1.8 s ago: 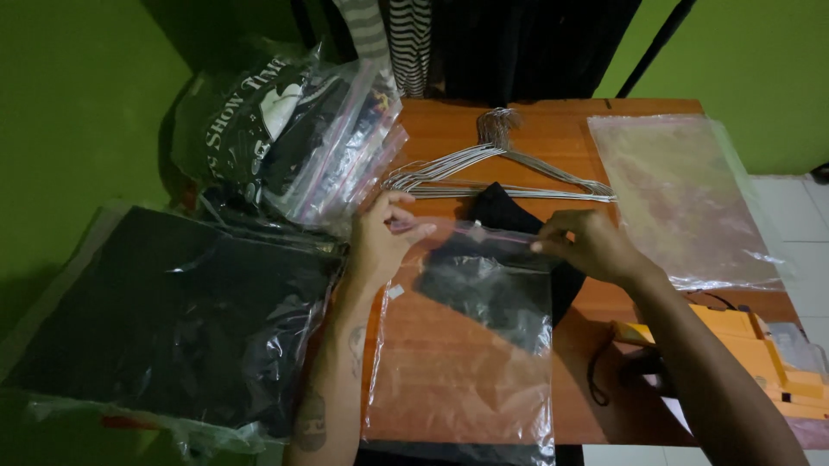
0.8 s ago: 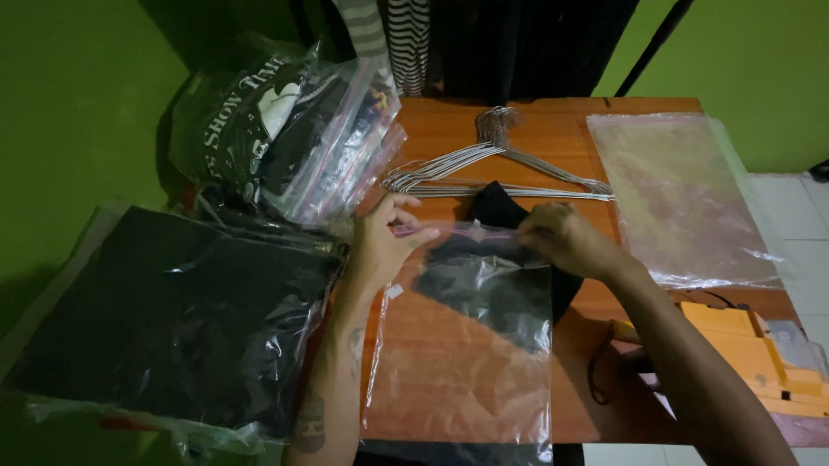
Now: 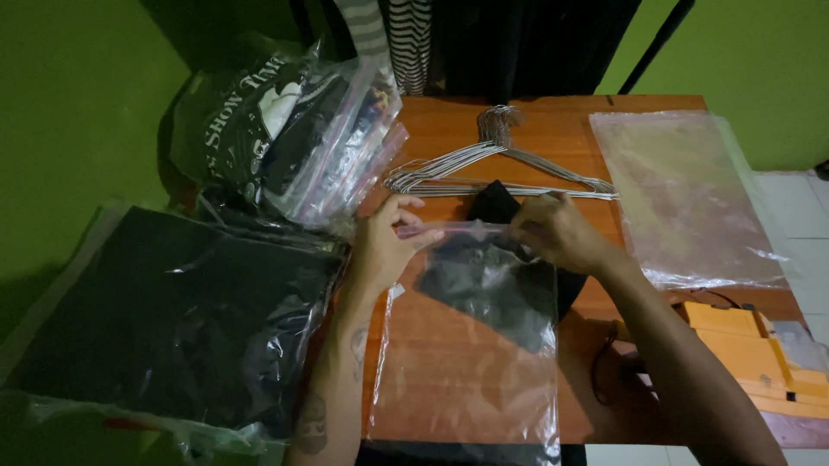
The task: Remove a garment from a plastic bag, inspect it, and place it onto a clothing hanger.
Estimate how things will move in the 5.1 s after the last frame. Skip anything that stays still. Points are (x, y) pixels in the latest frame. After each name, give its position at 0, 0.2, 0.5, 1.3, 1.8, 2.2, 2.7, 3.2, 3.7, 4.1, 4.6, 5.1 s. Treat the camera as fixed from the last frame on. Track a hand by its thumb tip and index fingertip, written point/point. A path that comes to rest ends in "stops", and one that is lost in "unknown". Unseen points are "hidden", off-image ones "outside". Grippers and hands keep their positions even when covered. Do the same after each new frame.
clear plastic zip bag: (468, 335) (467, 335) (469, 335) (465, 331) (469, 333) (469, 334) (474, 333) (480, 331) (489, 331) (491, 333) (500, 331) (486, 325)
left hand: (440, 237)/(419, 205) (440, 236)/(421, 206) (434, 232)/(420, 205) (420, 218)/(406, 189) (427, 220)/(413, 192) (429, 220)/(414, 192) (426, 219)/(410, 191) (426, 218)/(409, 190) (427, 219)/(414, 192) (432, 223)/(416, 195) (436, 225)/(415, 200) (415, 209)/(395, 196)
right hand: (517, 237)/(515, 232) (507, 243)/(505, 221) (505, 233)/(505, 229) (506, 235)/(512, 228) (503, 233)/(505, 229) (493, 236)/(493, 231) (491, 232)/(489, 225) (484, 228)/(483, 221) (466, 226)/(467, 221) (460, 228)/(465, 225) (453, 227)/(462, 222) (494, 226)/(495, 223)

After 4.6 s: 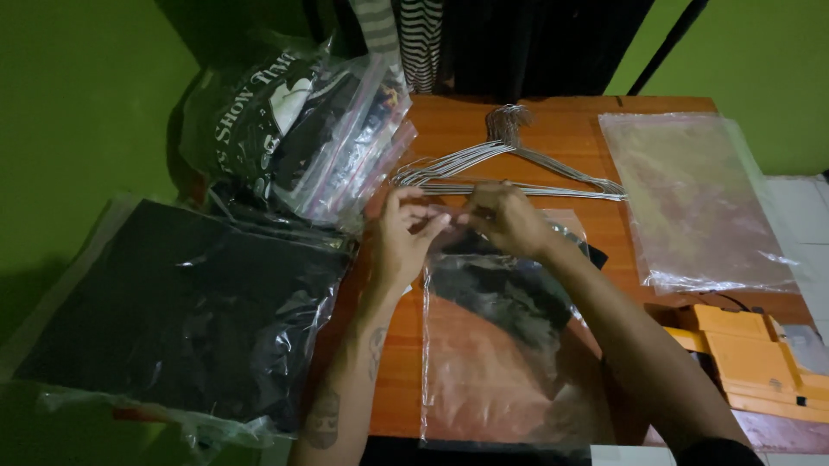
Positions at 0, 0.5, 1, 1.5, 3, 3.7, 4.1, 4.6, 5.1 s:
clear plastic zip bag: (508, 326) (493, 320) (483, 319) (480, 318) (493, 302) (522, 304) (559, 279) (700, 219) (725, 187)
left hand: (444, 218)/(424, 194) (423, 202)/(403, 190) (411, 200)/(392, 188) (404, 199)/(385, 188) (493, 256)/(484, 222) (461, 255)/(427, 224) (487, 206)/(486, 192) (639, 163)/(628, 97) (671, 163)/(667, 102)
right hand: (462, 221)/(470, 217) (503, 221)/(504, 218) (536, 220)/(533, 214) (555, 216)/(556, 217) (515, 248)/(525, 223) (574, 275)/(603, 259) (637, 242)/(645, 237) (763, 193)/(762, 170) (796, 184)/(803, 160)

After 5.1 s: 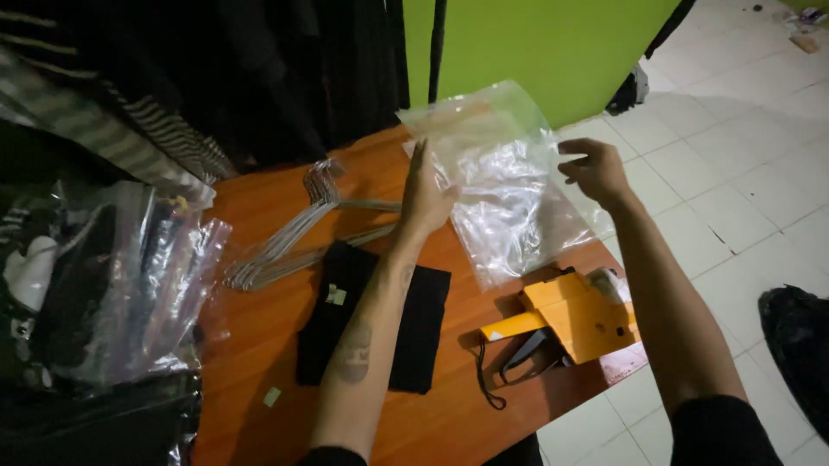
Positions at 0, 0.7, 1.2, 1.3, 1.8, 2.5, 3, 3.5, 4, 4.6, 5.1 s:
clear plastic zip bag: (505, 192) (493, 196) (486, 197) (483, 199) (479, 215) stops
small black T-shirt: (382, 321) (382, 321) (382, 321) (382, 321) (374, 321) (366, 320) (359, 336) (358, 342) (349, 349) stops
left hand: (458, 184)/(430, 134) (492, 243)/(469, 212) (489, 247)/(463, 211) (488, 246)/(463, 210) (358, 270)/(324, 236) (300, 311)/(299, 303) (291, 306)/(285, 290) (285, 308)/(280, 293) (277, 314)/(274, 300) stops
right hand: (563, 165)/(560, 144) (535, 193)/(553, 169) (504, 200)/(519, 166) (501, 200)/(514, 165) (407, 280)/(398, 247) (378, 330)/(378, 272) (334, 294)/(328, 262) (332, 298)/(323, 273) (330, 297)/(328, 280) (337, 297)/(326, 275) (337, 299)/(328, 276)

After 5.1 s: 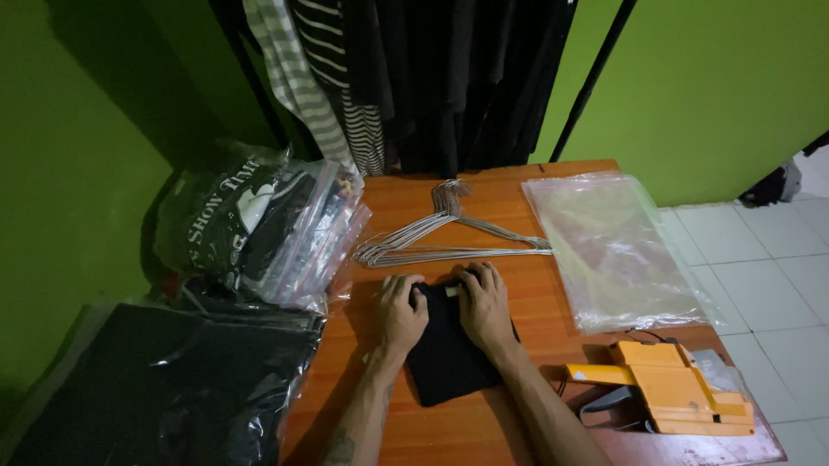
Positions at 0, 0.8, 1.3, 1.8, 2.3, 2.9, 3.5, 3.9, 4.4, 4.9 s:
small black T-shirt: (452, 343) (451, 342) (452, 340) (451, 339) (452, 339) (451, 339) (454, 331) (458, 329) (463, 324) (465, 315)
left hand: (418, 290)/(420, 278) (418, 292)/(420, 279) (419, 290)/(418, 274) (419, 290)/(418, 274) (419, 289)/(419, 276) (419, 289)/(418, 274) (413, 278)/(412, 264) (429, 307)/(422, 281) (423, 285)/(412, 284) (420, 294)/(421, 295)
right hand: (463, 291)/(460, 270) (464, 291)/(461, 269) (471, 284)/(479, 257) (471, 284)/(477, 259) (473, 283)/(477, 258) (481, 281)/(481, 258) (489, 271)/(497, 268) (493, 281)/(489, 265) (487, 271)/(494, 261) (487, 254)/(495, 253)

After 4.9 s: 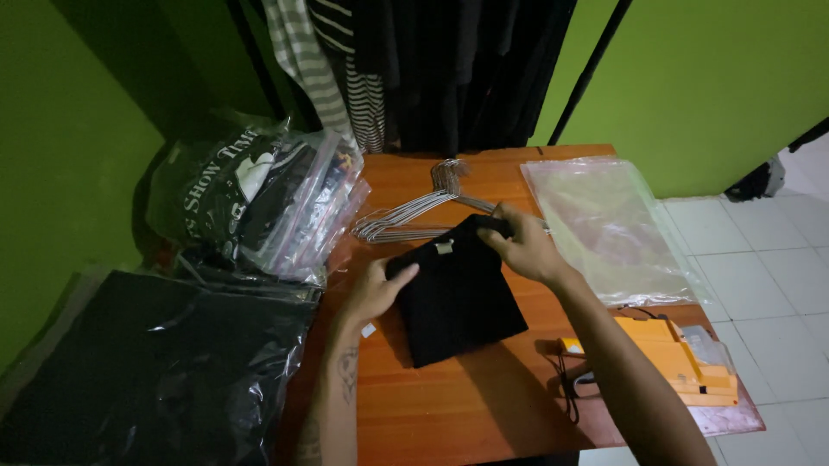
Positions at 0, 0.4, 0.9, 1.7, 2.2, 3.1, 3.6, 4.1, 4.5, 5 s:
small black T-shirt: (459, 294) (460, 296) (464, 287) (498, 246) (455, 327) (450, 324) (449, 327) (449, 344) stops
left hand: (416, 270)/(417, 271) (422, 281)/(415, 275) (419, 295)/(406, 284) (406, 195)/(423, 209) (410, 263)/(407, 252) (426, 297)/(427, 273) (425, 346)/(414, 299) (432, 303)/(426, 281) (427, 266)/(432, 255) (429, 282)/(428, 274)
right hand: (485, 232)/(492, 231) (493, 241)/(506, 240) (512, 217)/(516, 233) (604, 193)/(595, 175) (528, 261)/(520, 242) (462, 301)/(470, 284) (453, 370)/(456, 319) (473, 324)/(469, 314) (481, 270)/(475, 253) (483, 293)/(480, 270)

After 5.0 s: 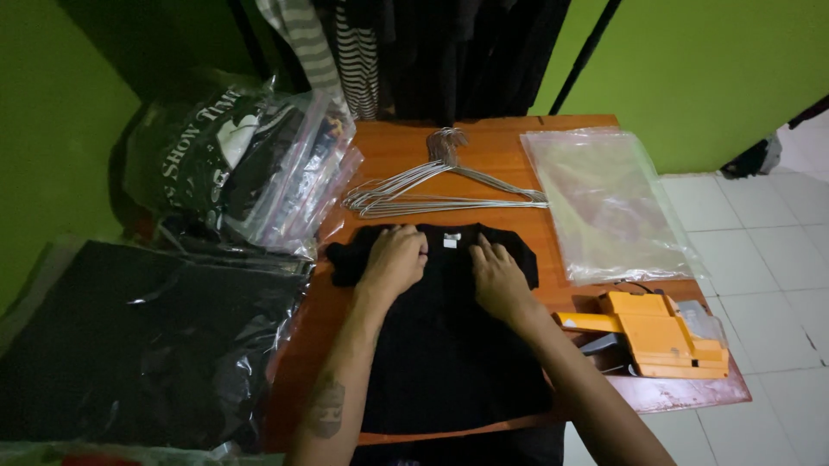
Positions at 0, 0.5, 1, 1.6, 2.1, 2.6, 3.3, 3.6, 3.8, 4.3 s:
orange price label gun: (653, 335) (653, 335) (653, 335) (653, 335) (653, 335) (651, 328) (665, 298) (587, 236) (515, 209) (472, 174)
left hand: (424, 261)/(423, 252) (426, 275)/(416, 238) (437, 264)/(418, 227) (442, 254)/(438, 233) (548, 296)/(546, 279) (580, 333)/(566, 316) (599, 294)/(582, 278) (501, 239)/(496, 208) (432, 222)/(432, 186) (429, 211)/(404, 159)
right hand: (479, 273)/(477, 249) (477, 268)/(481, 248) (461, 257)/(481, 226) (477, 265)/(486, 232) (649, 288)/(652, 265) (706, 309)/(712, 307) (746, 305)/(742, 290) (630, 263)/(681, 188) (561, 243)/(576, 172) (513, 212)/(539, 162)

